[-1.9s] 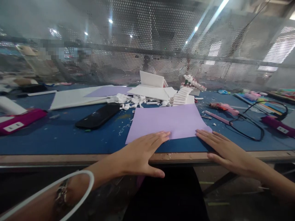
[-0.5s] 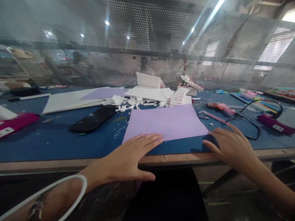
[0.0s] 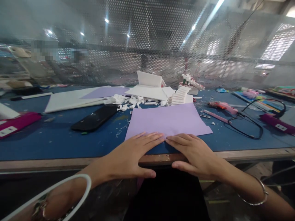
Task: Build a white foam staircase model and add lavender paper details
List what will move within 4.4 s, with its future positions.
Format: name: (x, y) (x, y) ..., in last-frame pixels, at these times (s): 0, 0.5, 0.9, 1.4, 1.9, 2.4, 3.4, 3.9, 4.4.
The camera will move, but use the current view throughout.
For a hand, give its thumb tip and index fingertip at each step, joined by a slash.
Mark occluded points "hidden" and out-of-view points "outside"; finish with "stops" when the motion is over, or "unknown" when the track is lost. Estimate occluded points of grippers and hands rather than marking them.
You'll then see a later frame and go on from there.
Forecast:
large lavender paper sheet: (165, 121) (165, 121) (165, 124) (161, 114) (162, 116) (168, 111) (164, 124) (155, 118) (154, 121)
left hand: (155, 179)/(165, 139) (138, 178)/(149, 140) (123, 159)/(127, 144) (173, 136)/(173, 129) (177, 106)/(170, 107) (141, 96)/(134, 101) (176, 101)/(164, 106) (152, 97)/(151, 102) (164, 92)/(165, 92)
right hand: (170, 166)/(166, 140) (209, 143)/(202, 137) (204, 139)/(201, 135) (185, 128)/(185, 129) (187, 105)/(191, 109) (201, 101)/(202, 105) (184, 98)/(184, 102) (229, 89)/(224, 96) (174, 91)/(176, 95)

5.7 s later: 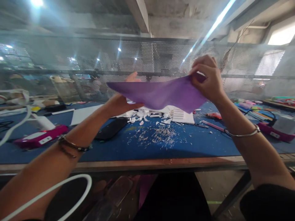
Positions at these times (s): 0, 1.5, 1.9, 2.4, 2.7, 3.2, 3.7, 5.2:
large lavender paper sheet: (160, 95) (174, 148) (173, 149) (171, 156) (169, 156) (165, 153) (166, 153) (170, 150)
left hand: (141, 103)/(141, 86) (183, 100)/(182, 105) (183, 101)/(182, 104) (190, 101)/(187, 108) (191, 100)/(186, 107) (187, 99)/(184, 105) (185, 100)/(178, 106) (183, 98)/(180, 103)
right hand: (192, 76)/(188, 78) (184, 105)/(189, 107) (190, 100)/(191, 103) (188, 100)/(190, 105) (188, 98)/(190, 105) (187, 100)/(189, 107) (186, 99)/(188, 108) (178, 109)/(179, 109)

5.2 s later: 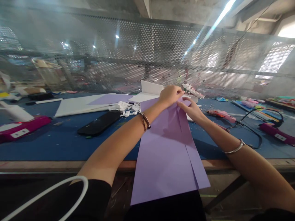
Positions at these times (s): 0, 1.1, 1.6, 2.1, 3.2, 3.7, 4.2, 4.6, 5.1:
large lavender paper sheet: (166, 149) (170, 143) (165, 134) (169, 130) (167, 124) (169, 120) (167, 117) (164, 114) (162, 111)
narrow lavender paper strip: (192, 147) (192, 137) (188, 129) hidden (187, 107) (194, 103) (194, 97) (200, 101) (196, 97)
left hand: (184, 91)/(180, 97) (182, 86)/(177, 93) (177, 77)/(171, 85) (175, 78)/(169, 86) (168, 79)/(162, 83) (150, 96)/(141, 104) (147, 96)/(141, 103) (142, 93)/(138, 100) (141, 92)/(138, 98)
right hand: (177, 103)/(179, 104) (185, 100)/(185, 106) (180, 101)/(181, 110) unknown

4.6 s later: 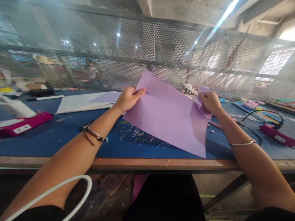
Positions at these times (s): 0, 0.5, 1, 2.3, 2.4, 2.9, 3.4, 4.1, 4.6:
large lavender paper sheet: (167, 113) (165, 110) (164, 106) (150, 93) (150, 96) (154, 102) stops
narrow lavender paper strip: (202, 101) (199, 97) (204, 99) (233, 86) (196, 107) (178, 126) (169, 124) (160, 130) (159, 131)
left hand: (145, 92)/(141, 98) (144, 90)/(140, 97) (139, 87)/(136, 94) (138, 92)/(135, 99) (139, 94)/(136, 99) (175, 114)/(174, 110) (176, 116)/(175, 119) (174, 112)/(175, 117) (172, 112)/(171, 118)
right hand: (199, 93)/(203, 103) (189, 99)/(195, 105) (200, 91)/(199, 98) (203, 95)/(197, 94) (193, 115)/(189, 119) (186, 129)/(183, 132) (175, 109)/(178, 110) (175, 112)/(177, 112) (172, 115)/(174, 112)

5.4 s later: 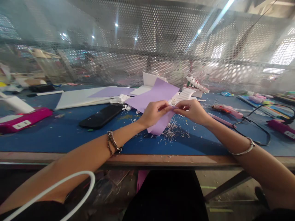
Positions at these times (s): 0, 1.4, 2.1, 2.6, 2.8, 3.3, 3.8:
narrow lavender paper strip: (160, 126) (162, 128) (166, 131) (167, 131) (167, 131) (167, 131) (170, 128)
left hand: (173, 108)/(168, 112) (173, 112)/(172, 111) stops

